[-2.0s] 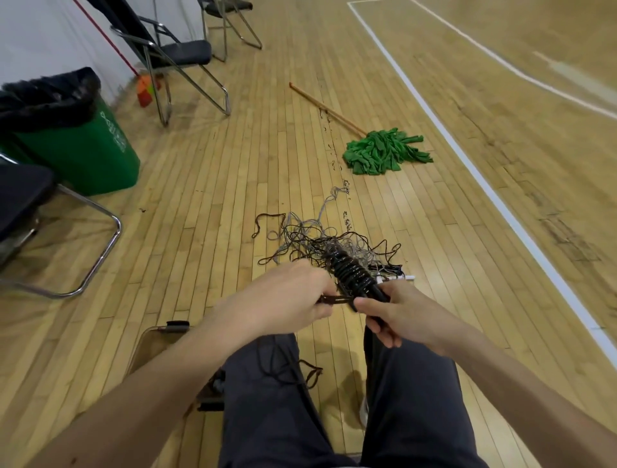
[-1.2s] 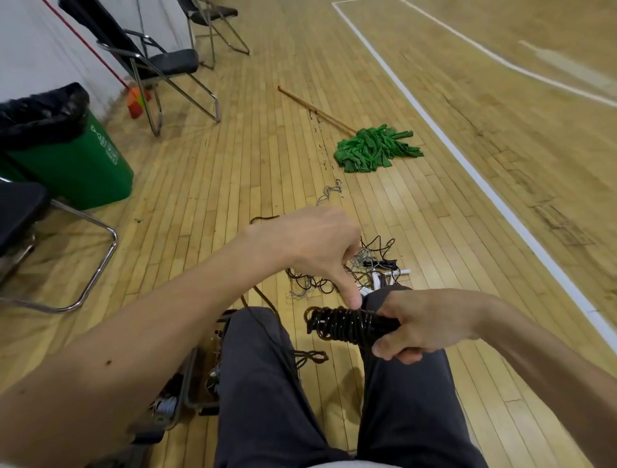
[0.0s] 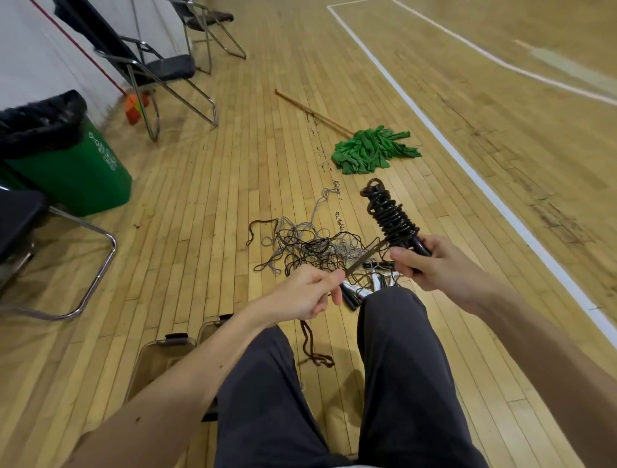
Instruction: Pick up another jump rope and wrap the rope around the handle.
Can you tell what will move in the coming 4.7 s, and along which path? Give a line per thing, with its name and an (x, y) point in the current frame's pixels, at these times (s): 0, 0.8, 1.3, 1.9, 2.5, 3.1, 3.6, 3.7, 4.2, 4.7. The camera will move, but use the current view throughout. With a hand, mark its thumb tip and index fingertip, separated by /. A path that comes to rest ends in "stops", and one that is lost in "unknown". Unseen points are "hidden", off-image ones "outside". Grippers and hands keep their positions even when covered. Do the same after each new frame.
black jump rope: (395, 222) (383, 279) (339, 341) (344, 276) (375, 274) (391, 279) (351, 339) (345, 344) (343, 323) (371, 252)
left hand: (345, 271)/(339, 304) (375, 260)/(355, 251) (369, 251)/(357, 246) (330, 273)/(328, 281) (351, 300)/(338, 320) (358, 272)/(346, 276) (372, 279)/(356, 254) (372, 283)/(352, 256) (367, 276)/(328, 284) (355, 284)/(338, 313)
right hand: (388, 251)/(400, 261) (380, 297)/(391, 303) (359, 367)/(387, 370) (357, 322)/(374, 326) (380, 298)/(393, 309) (393, 299)/(401, 304) (371, 365)/(392, 368) (367, 375)/(393, 378) (357, 368)/(392, 374) (361, 280)/(376, 297)

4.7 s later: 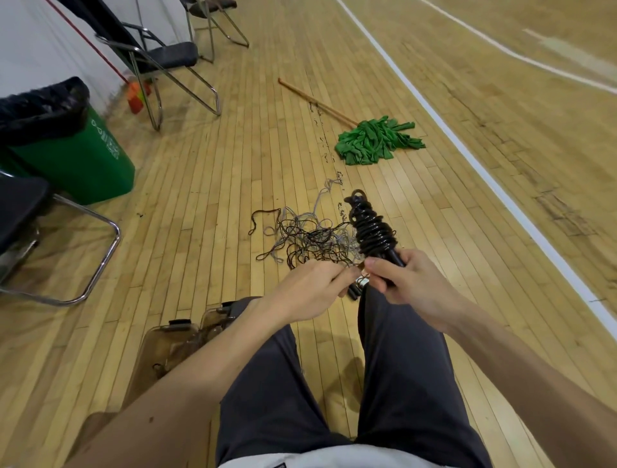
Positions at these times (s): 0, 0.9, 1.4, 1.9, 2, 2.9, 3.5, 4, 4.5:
black jump rope: (374, 234) (364, 291) (342, 330) (342, 292) (351, 266) (363, 282) (351, 343) (331, 288) (263, 282)
left hand: (358, 266)/(341, 296) (356, 265)/(328, 250) (373, 263)/(347, 243) (352, 273)/(334, 279) (349, 278)/(327, 289) (350, 273)/(340, 264) (370, 300)/(361, 282) (325, 293)/(326, 303) (238, 291)/(255, 279)
right hand: (364, 262)/(378, 279) (365, 315)/(375, 317) (356, 360)/(381, 363) (350, 337)/(378, 346) (353, 308)/(371, 316) (363, 307)/(371, 308) (372, 387)/(403, 387) (339, 340)/(362, 347) (272, 309)/(284, 314)

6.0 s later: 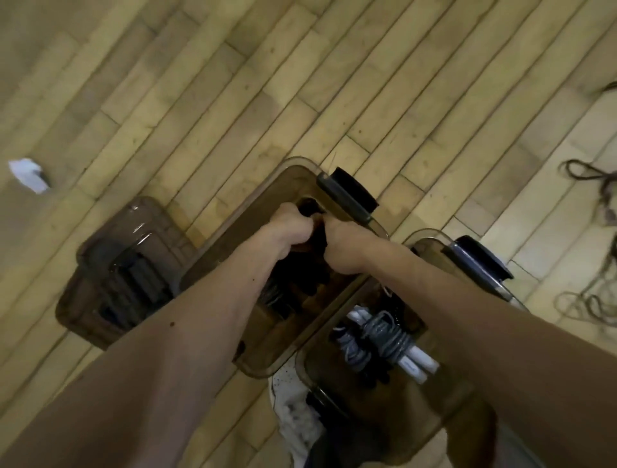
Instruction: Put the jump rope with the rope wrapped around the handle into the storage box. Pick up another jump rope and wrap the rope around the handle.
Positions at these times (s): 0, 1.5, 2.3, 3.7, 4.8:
black jump rope: (312, 236) hidden hidden (333, 277) (333, 277)
left hand: (318, 219)/(307, 228) outside unknown
right hand: (326, 250)/(320, 224) outside unknown

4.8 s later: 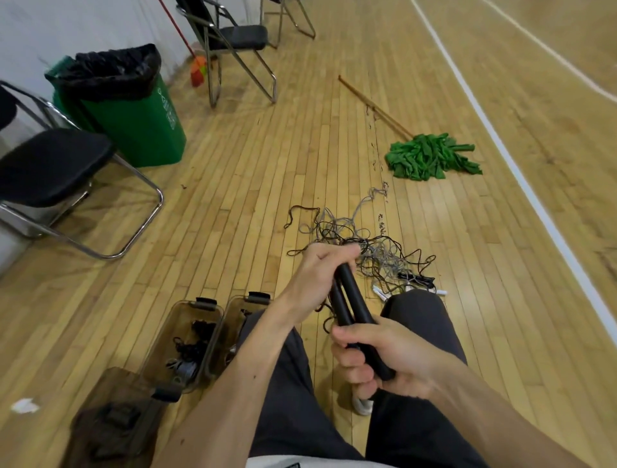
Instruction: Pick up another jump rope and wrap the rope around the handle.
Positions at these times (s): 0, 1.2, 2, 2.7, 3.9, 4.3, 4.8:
black jump rope: (355, 311) (384, 324) (405, 322) (451, 260) (384, 331) (382, 336) (441, 210)
left hand: (355, 237)/(349, 281) (384, 318)/(368, 306) (422, 298)/(418, 312) (402, 306)/(410, 291) (400, 286)/(398, 290) (399, 290)/(399, 285) (402, 242)/(390, 270)
right hand: (327, 333)/(353, 344) (386, 341)/(395, 342) (408, 338)/(417, 350) (441, 262)/(451, 297) (377, 342)/(404, 351) (380, 359)/(402, 359) (417, 243)/(435, 257)

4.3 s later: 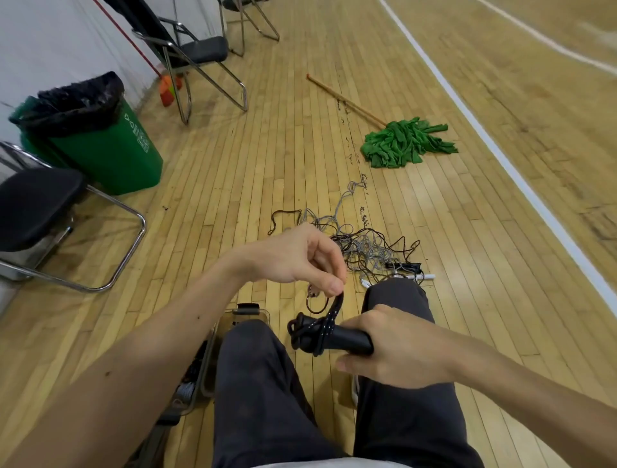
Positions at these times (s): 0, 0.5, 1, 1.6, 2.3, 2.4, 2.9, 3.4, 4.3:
black jump rope: (330, 337) (372, 204) (403, 192) (368, 258) (291, 363) (284, 365) (279, 293) (322, 228) (343, 263)
left hand: (342, 289)/(344, 284) (342, 240)/(337, 269) (332, 247)/(319, 256) (302, 222)/(293, 224) (262, 222)/(266, 226) (263, 227)/(267, 230) (278, 284)/(283, 278) (294, 282)/(314, 306) (314, 286)/(292, 303)
right hand: (329, 360)/(353, 357) (349, 241)/(369, 252) (386, 215)/(398, 221) (369, 281)/(380, 287) (313, 393)/(329, 392) (301, 401)/(321, 398) (272, 339)/(309, 339) (309, 261)/(329, 265) (354, 286)/(365, 289)

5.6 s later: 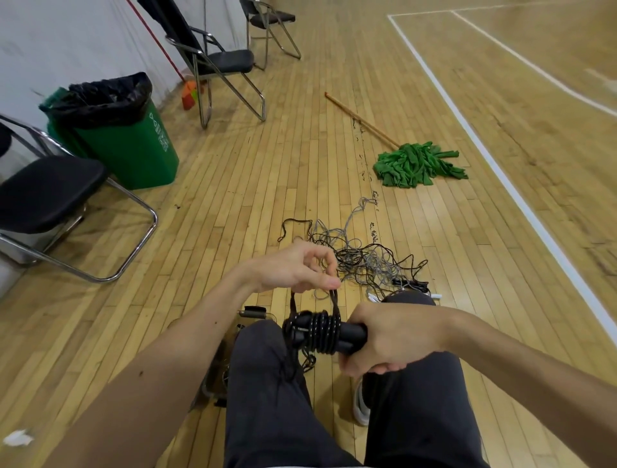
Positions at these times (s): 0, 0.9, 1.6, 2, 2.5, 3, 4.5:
black jump rope: (328, 333) (378, 252) (393, 253) (386, 304) (352, 336) (339, 304) (385, 263)
left hand: (341, 287)/(331, 282) (359, 286)/(351, 311) (354, 289)/(341, 288) (355, 273)/(347, 262) (360, 250)/(350, 252) (342, 281)/(341, 280) (357, 287)/(335, 283)
right hand: (347, 367)/(362, 369) (374, 282)/(383, 272) (389, 269)/(407, 265) (388, 319)/(405, 316) (360, 359)/(377, 355) (342, 335)/(345, 329) (386, 288)/(392, 288)

